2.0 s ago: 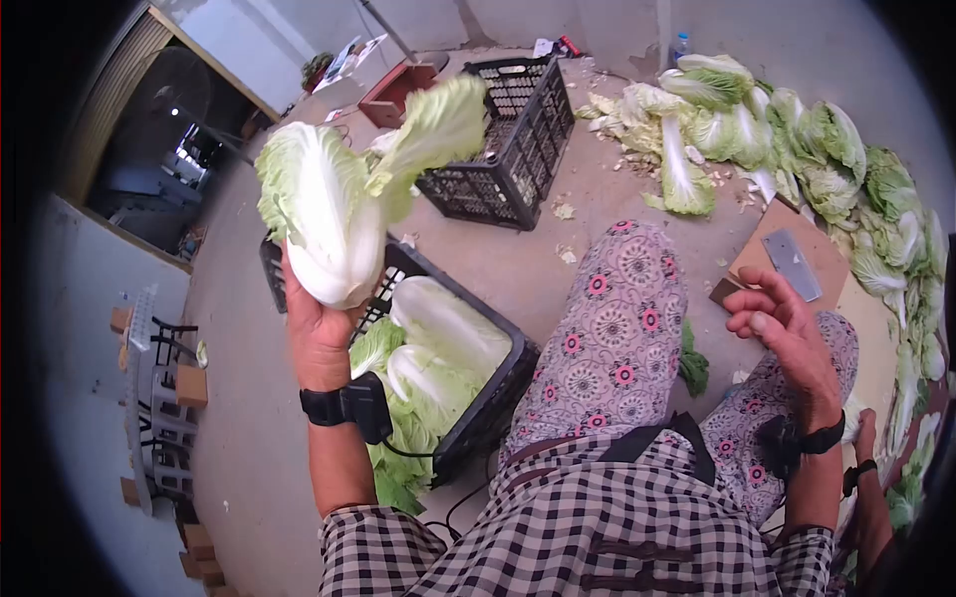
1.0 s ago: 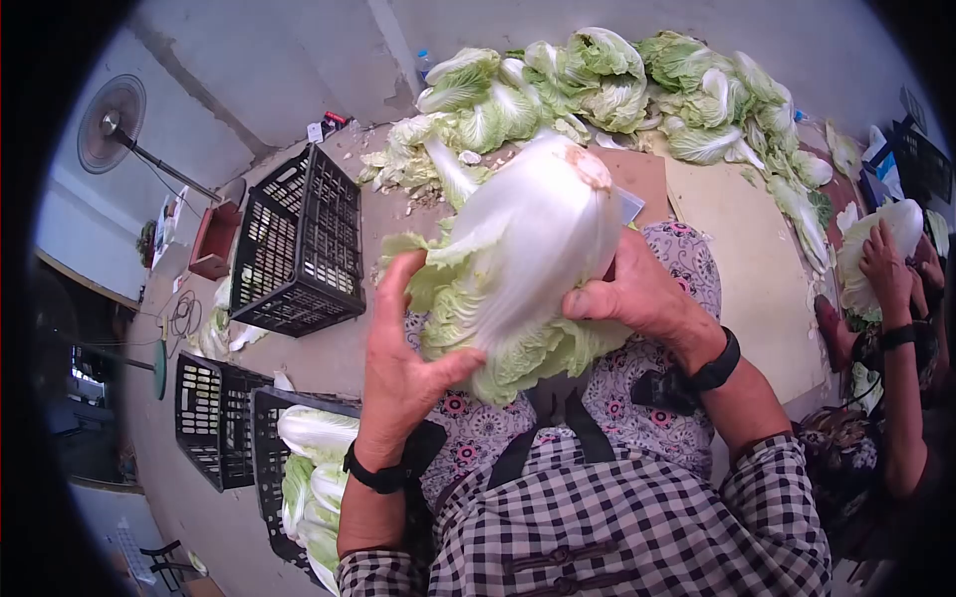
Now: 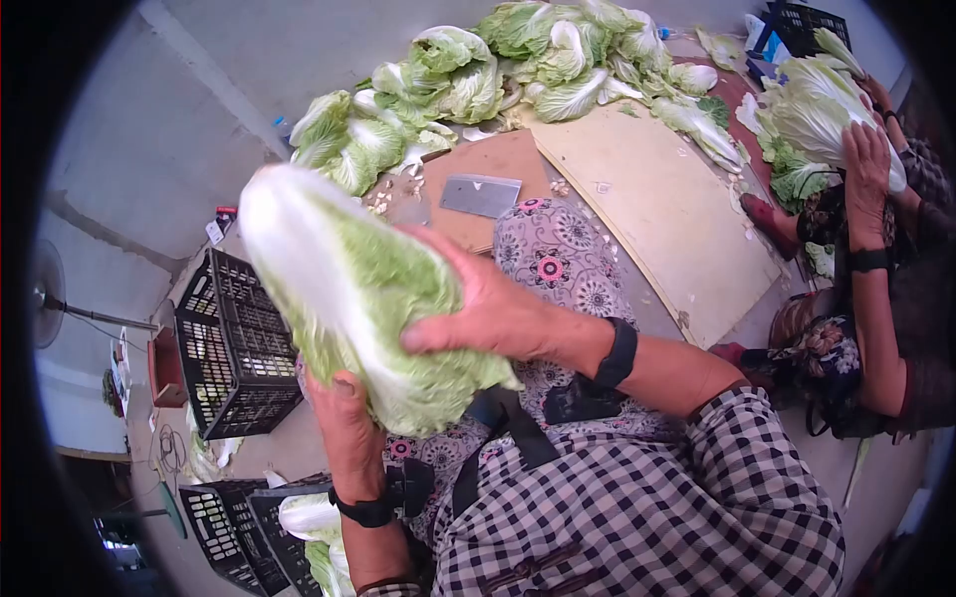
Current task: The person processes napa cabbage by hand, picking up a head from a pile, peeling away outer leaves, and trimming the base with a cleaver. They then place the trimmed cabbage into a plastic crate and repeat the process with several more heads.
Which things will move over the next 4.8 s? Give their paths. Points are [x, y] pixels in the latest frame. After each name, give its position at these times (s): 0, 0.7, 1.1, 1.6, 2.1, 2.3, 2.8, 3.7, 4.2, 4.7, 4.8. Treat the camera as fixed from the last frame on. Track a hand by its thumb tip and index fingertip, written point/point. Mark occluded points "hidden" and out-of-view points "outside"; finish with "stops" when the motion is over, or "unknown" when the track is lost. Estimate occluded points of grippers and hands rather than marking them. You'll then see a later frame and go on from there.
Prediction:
pale napa cabbage with loose leaf: [366, 306] [639, 154] [648, 167] [643, 183] stops
large white napa cabbage: [311, 516] [311, 516] [311, 516] [311, 516] [311, 516] [311, 516] [309, 524] [318, 537] [182, 462] [317, 353] [329, 332]
left hand: [341, 376]/[334, 309] [361, 342]/[369, 312] [380, 326]/[390, 299] [372, 345]/[386, 312] [215, 540]/[212, 525] [258, 550]/[261, 547] [267, 526]/[287, 520] [290, 554]/[291, 544] [155, 555]/[141, 524] [261, 406]/[223, 280] [262, 393]/[242, 285]
right hand: [409, 345]/[399, 234] [668, 148]/[648, 134] [672, 157]/[686, 160] [546, 103]/[537, 88] [317, 394]/[303, 372] [329, 390]/[320, 376] [354, 366]/[353, 352] [386, 363]/[373, 352] [384, 364]/[358, 278] [409, 389]/[377, 257] [416, 343]/[396, 235]

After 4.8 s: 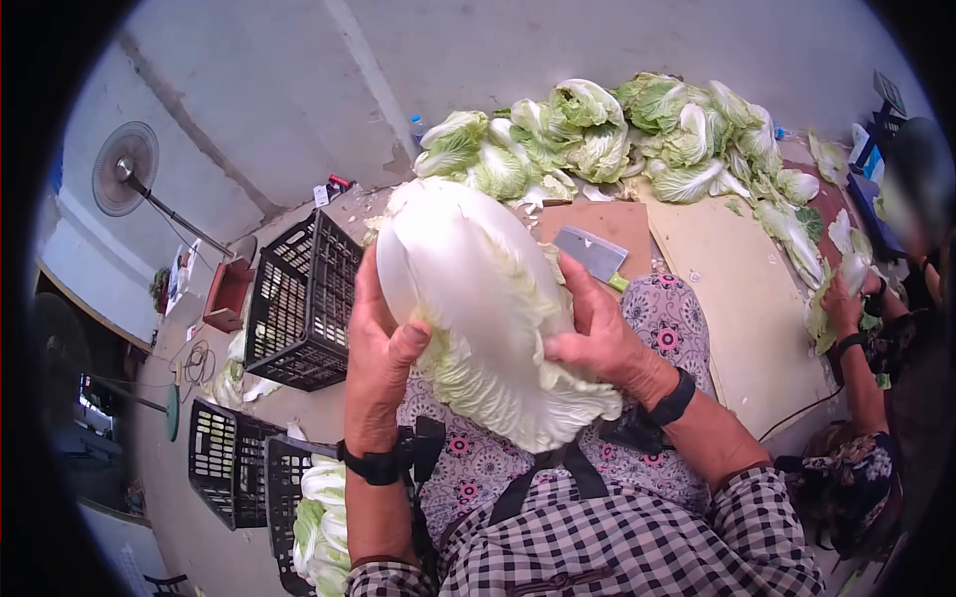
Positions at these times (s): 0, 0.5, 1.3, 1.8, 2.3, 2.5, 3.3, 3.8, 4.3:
large white napa cabbage: [485, 310] [464, 318] [505, 310] [525, 290] [560, 254] [666, 222] [724, 304] [724, 304] hidden
left hand: [432, 333]/[403, 245] [462, 331]/[401, 279] [498, 358]/[473, 314] [510, 382]/[447, 290] [516, 360]/[474, 285] [476, 335]/[462, 291] [423, 325]/[425, 304] [284, 422]/[286, 403] [277, 557]/[265, 554]
right hand: [542, 346]/[543, 256] [536, 325]/[524, 250] [556, 273]/[540, 246] [565, 271]/[536, 255] [617, 247]/[573, 227] [724, 194]/[687, 169] [755, 266]/[767, 278] [633, 239]/[614, 214] [511, 353]/[496, 318]

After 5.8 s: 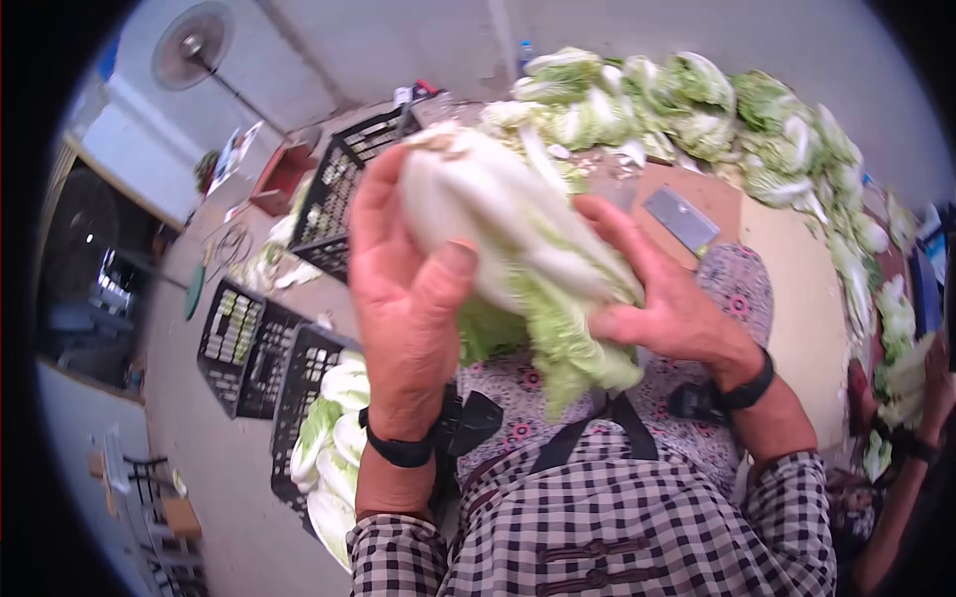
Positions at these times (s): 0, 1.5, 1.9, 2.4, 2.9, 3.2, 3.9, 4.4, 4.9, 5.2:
napa cabbage with dark green leaves: [515, 254] [604, 266] [687, 229] [843, 245] [815, 327] stops
light green napa cabbage: [368, 441] [368, 441] [368, 441] [368, 441] [368, 441] [368, 441] [368, 441] [368, 432] [286, 422] [247, 355]
left hand: [478, 246]/[407, 146] [585, 263]/[573, 229] [566, 258]/[560, 227] [617, 232]/[621, 209] [439, 243]/[447, 224] [310, 334]/[314, 322] [346, 411]/[330, 415] [352, 408]/[333, 408] [252, 401]/[239, 394] [225, 308]/[194, 285]
right hand: [591, 319]/[584, 210] [639, 259]/[626, 213] [715, 216]/[709, 185] [864, 234]/[862, 224] [838, 245]/[840, 239] [724, 210]/[702, 182] [622, 260]/[604, 245] [626, 261]/[605, 248] [633, 264]/[613, 251] [655, 279]/[634, 238]

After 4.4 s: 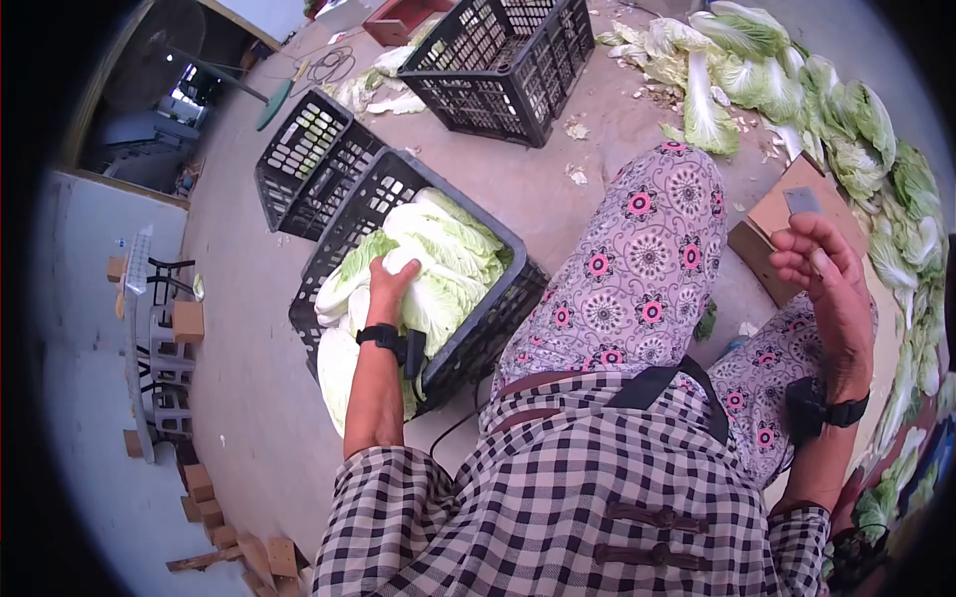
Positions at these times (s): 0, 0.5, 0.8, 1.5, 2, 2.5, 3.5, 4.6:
light green napa cabbage: [433, 296] [360, 258] [462, 111] [929, 297] [850, 226] [905, 297] [875, 244] [903, 369]
left hand: [417, 262]/[391, 257] [310, 225]/[293, 214] [352, 76]/[301, 51] [921, 355]/[887, 98] [810, 216]/[785, 147] [800, 396]/[894, 329] [821, 312]/[820, 203] [791, 217]/[784, 191]
right hand: [813, 247]/[793, 222] [818, 253]/[797, 230] [835, 280]/[824, 232] [896, 314]/[898, 215] [858, 305]/[851, 220] [932, 324]/[886, 234] [864, 316]/[872, 233] [904, 379]/[907, 369]

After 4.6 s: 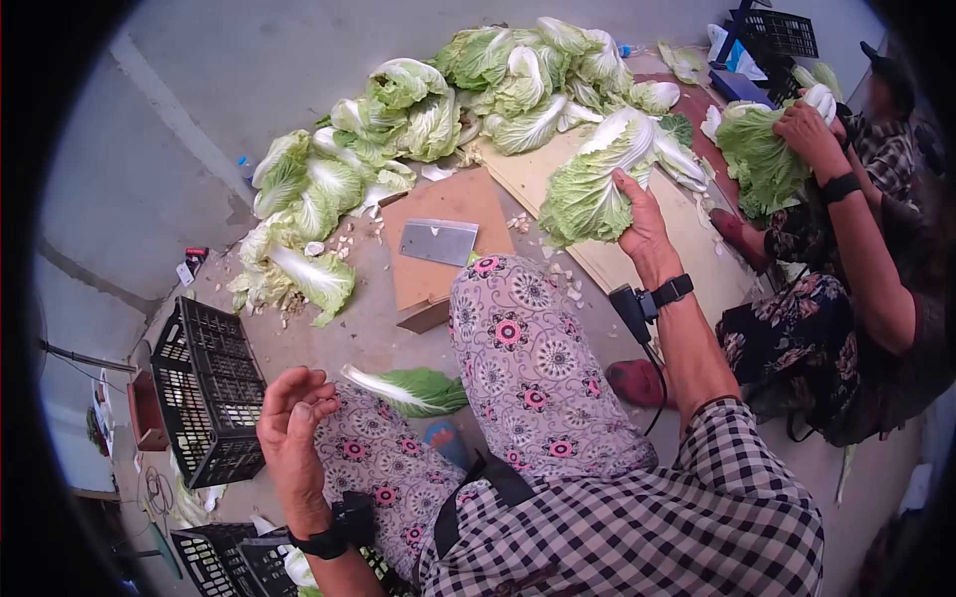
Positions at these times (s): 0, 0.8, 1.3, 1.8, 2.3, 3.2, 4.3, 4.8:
light green napa cabbage: [597, 179] [614, 259] [614, 259] [614, 259] [614, 259] [614, 259] [614, 259] hidden
yellowish napa cabbage: hidden hidden hidden outside outside [232, 516] [328, 439] [331, 435]
torn pale cabbage leaf: hidden hidden hidden hidden hidden hidden [328, 397] [298, 380]
left hand: [305, 402]/[302, 370] [297, 402]/[296, 373] [246, 591]/[242, 580] outside outside [224, 564]/[210, 528] [288, 445]/[261, 412] [290, 459]/[286, 419]
right hand: [614, 173]/[610, 160] [629, 196]/[642, 194] [424, 273]/[398, 247] [365, 389]/[350, 364] [337, 446]/[325, 412] [378, 432]/[350, 401] [360, 402]/[346, 381] [352, 384]/[345, 356]

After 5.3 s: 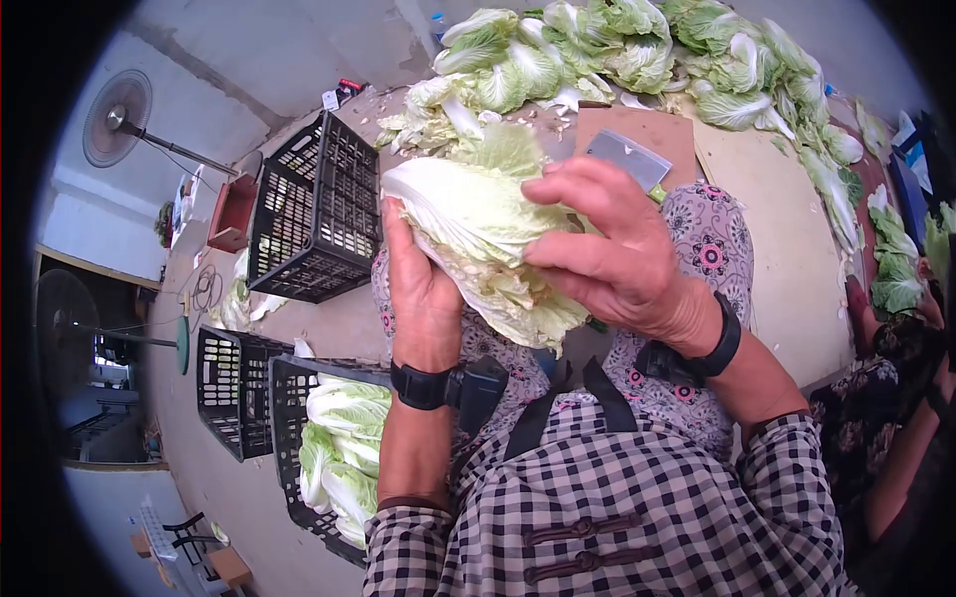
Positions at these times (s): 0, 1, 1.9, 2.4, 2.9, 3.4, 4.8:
yellowish napa cabbage: [485, 246] [734, 98] [780, 229] [780, 229] hidden hidden hidden
slender green-white napa cabbage: [348, 497] [348, 497] [348, 497] [348, 497] [368, 495] [357, 502] [405, 223]
left hand: [396, 198]/[435, 171] [514, 215]/[503, 160] [408, 226]/[416, 198] [260, 430]/[265, 418] [331, 470]/[326, 477] [315, 480]/[333, 484] [358, 338]/[351, 328]
right hand: [544, 268]/[545, 243] [798, 119]/[751, 81] [800, 177]/[807, 171] [624, 213]/[594, 187] [599, 213]/[576, 199] [596, 214]/[573, 202] [624, 223]/[608, 206]

